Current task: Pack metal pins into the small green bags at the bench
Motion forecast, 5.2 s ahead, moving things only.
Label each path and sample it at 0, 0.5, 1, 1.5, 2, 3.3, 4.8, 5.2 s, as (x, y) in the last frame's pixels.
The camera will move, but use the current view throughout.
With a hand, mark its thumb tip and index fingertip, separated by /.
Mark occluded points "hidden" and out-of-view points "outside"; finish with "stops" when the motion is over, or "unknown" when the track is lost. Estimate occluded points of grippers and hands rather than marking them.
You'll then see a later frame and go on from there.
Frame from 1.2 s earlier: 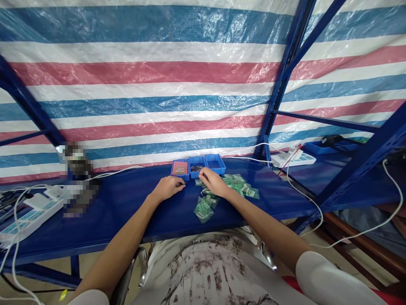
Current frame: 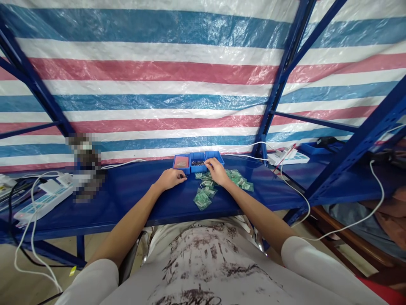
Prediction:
left hand: (186, 178)/(184, 179) (186, 174)/(182, 175) (183, 169)/(178, 175) (182, 168)/(177, 175) (183, 169)/(178, 177) stops

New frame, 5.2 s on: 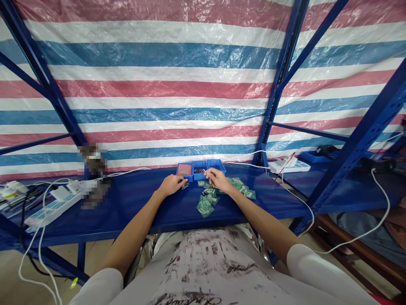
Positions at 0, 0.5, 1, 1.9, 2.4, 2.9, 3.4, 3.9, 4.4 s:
thin pink stick tool: (211, 174) (214, 172) (212, 174) (210, 168) (208, 165) stops
left hand: (187, 179)/(182, 185) (187, 180)/(182, 185) (187, 180)/(182, 186) (188, 180)/(182, 186) (188, 179)/(183, 185) (188, 180)/(184, 185) (194, 184)/(192, 175) (197, 186)/(197, 183) (193, 181)/(190, 184)
right hand: (206, 172)/(205, 176) (207, 171)/(211, 176) (206, 174)/(205, 174) (202, 186)/(199, 183) (201, 186)/(203, 186) (203, 179)/(203, 183) (203, 176)/(204, 178) (200, 179)/(201, 181) (200, 178)/(199, 175)

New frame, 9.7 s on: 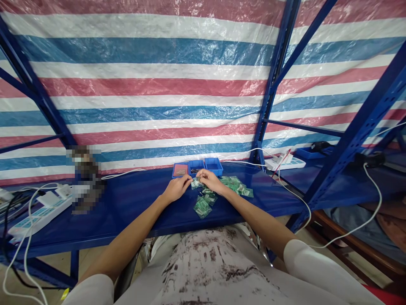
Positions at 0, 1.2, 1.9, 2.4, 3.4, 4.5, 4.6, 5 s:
right hand: (199, 180)/(197, 177) (197, 180)/(198, 183) (196, 183)/(197, 186) (196, 182)/(198, 186) (195, 183)/(197, 182) stops

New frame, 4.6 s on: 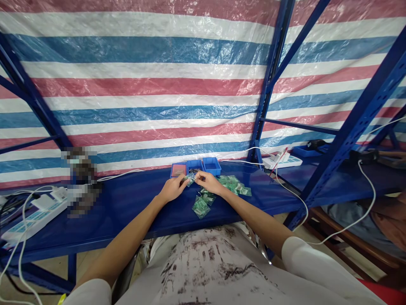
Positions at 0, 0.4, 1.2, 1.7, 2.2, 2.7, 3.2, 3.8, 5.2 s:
left hand: (188, 181)/(185, 182) (190, 182)/(187, 185) (188, 178)/(188, 181) (189, 179)/(186, 186) (189, 179)/(185, 187) (191, 183)/(191, 172) (189, 179)/(187, 181) (190, 180)/(190, 177) (190, 180)/(191, 182)

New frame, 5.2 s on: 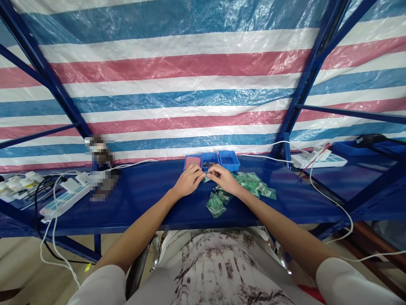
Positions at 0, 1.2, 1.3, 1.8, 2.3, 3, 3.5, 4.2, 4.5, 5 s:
bunch of metal pins: hidden hidden hidden hidden (194, 180) hidden hidden (202, 183) stops
left hand: (205, 175)/(205, 177) (201, 175)/(202, 175) (202, 177)/(202, 177) (200, 181)/(200, 178) (197, 182)/(196, 178) (199, 181)/(199, 180) (202, 182)/(202, 182) (206, 186)/(207, 183) (202, 185)/(205, 180) (202, 186)/(205, 180)
right hand: (207, 174)/(208, 175) (232, 156)/(231, 154) (231, 158)/(231, 154) (221, 167)/(219, 168) (217, 170)/(219, 175) (216, 176)/(218, 179) (215, 176)/(218, 180) (209, 184)/(209, 183) stops

